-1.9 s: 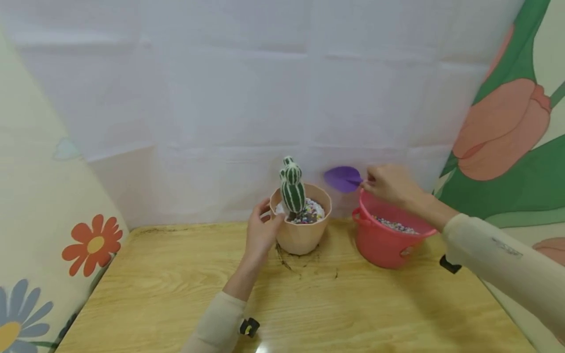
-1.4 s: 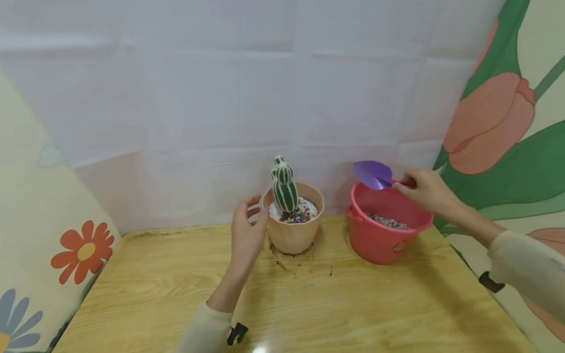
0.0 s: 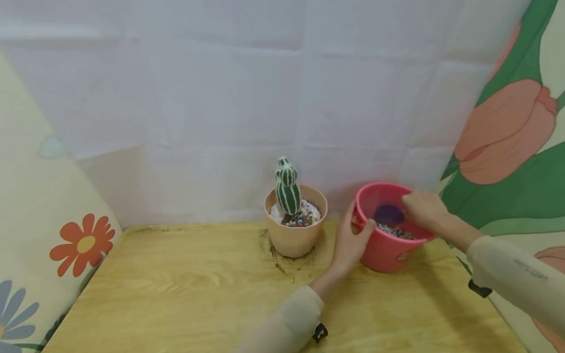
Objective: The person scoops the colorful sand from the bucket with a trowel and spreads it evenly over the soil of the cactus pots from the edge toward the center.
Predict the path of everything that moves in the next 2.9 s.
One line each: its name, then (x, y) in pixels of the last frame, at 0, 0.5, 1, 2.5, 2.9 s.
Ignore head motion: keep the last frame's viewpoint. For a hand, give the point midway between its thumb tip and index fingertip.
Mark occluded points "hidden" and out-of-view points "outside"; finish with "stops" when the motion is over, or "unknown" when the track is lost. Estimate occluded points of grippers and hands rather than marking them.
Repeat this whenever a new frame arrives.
right hand: (388, 212) (388, 218) (388, 221) (385, 225) (395, 225)

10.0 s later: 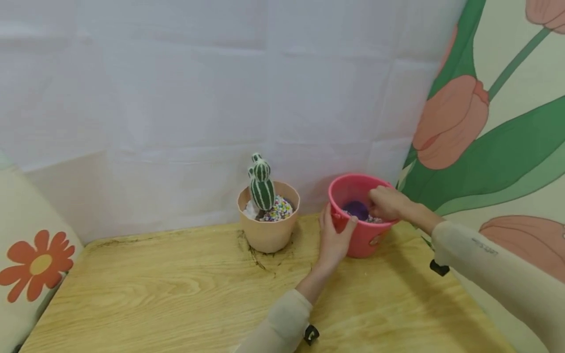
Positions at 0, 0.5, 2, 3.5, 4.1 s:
purple trowel with pink handle: (359, 210) (359, 210) (363, 206) (337, 189) (313, 194)
left hand: (323, 207) (321, 204) (321, 205) (233, 200) (223, 206)
right hand: (356, 207) (352, 211) (355, 207) (330, 192) (310, 197)

